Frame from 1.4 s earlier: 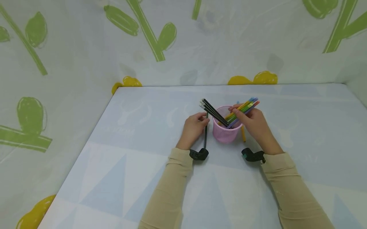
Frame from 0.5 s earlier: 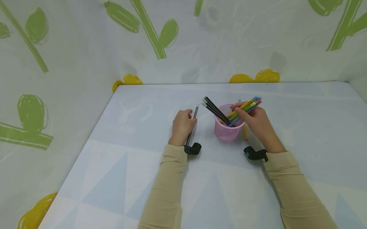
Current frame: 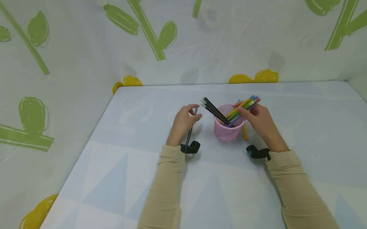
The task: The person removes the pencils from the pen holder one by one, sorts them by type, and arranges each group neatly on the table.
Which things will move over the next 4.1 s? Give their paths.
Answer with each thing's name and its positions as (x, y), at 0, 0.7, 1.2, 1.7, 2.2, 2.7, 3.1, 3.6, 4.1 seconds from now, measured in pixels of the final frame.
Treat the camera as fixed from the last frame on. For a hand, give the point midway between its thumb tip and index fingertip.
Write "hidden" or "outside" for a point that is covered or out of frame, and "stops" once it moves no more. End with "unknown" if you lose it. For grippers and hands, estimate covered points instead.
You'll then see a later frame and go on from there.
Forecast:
purple pencil with orange end: (244, 113) (247, 111) (253, 108) (273, 99) (279, 105) (262, 116) (256, 122) (253, 123) (246, 126)
left hand: (200, 111) (226, 119) stops
right hand: (237, 107) (242, 106) (249, 100) (277, 87) (281, 88) (261, 102) (256, 109) (250, 114) (249, 112)

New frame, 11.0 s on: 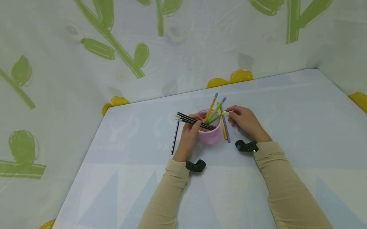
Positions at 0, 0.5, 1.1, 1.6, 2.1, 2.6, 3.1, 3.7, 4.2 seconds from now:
black striped pencil: hidden hidden hidden hidden hidden (190, 121) (190, 120) (174, 114) (154, 114)
left hand: (200, 120) (199, 119) (197, 118) (196, 117) (194, 115) (193, 113) (191, 111) (176, 116) (155, 108)
right hand: (227, 112) (226, 112) (225, 113) (223, 112) (215, 111) (208, 115) (204, 116) stops

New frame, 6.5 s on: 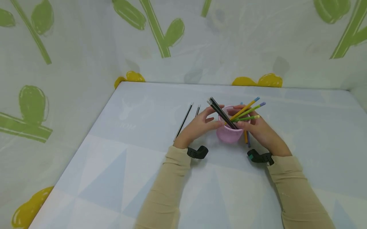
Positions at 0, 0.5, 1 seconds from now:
left hand: (222, 114) (234, 113) (229, 117)

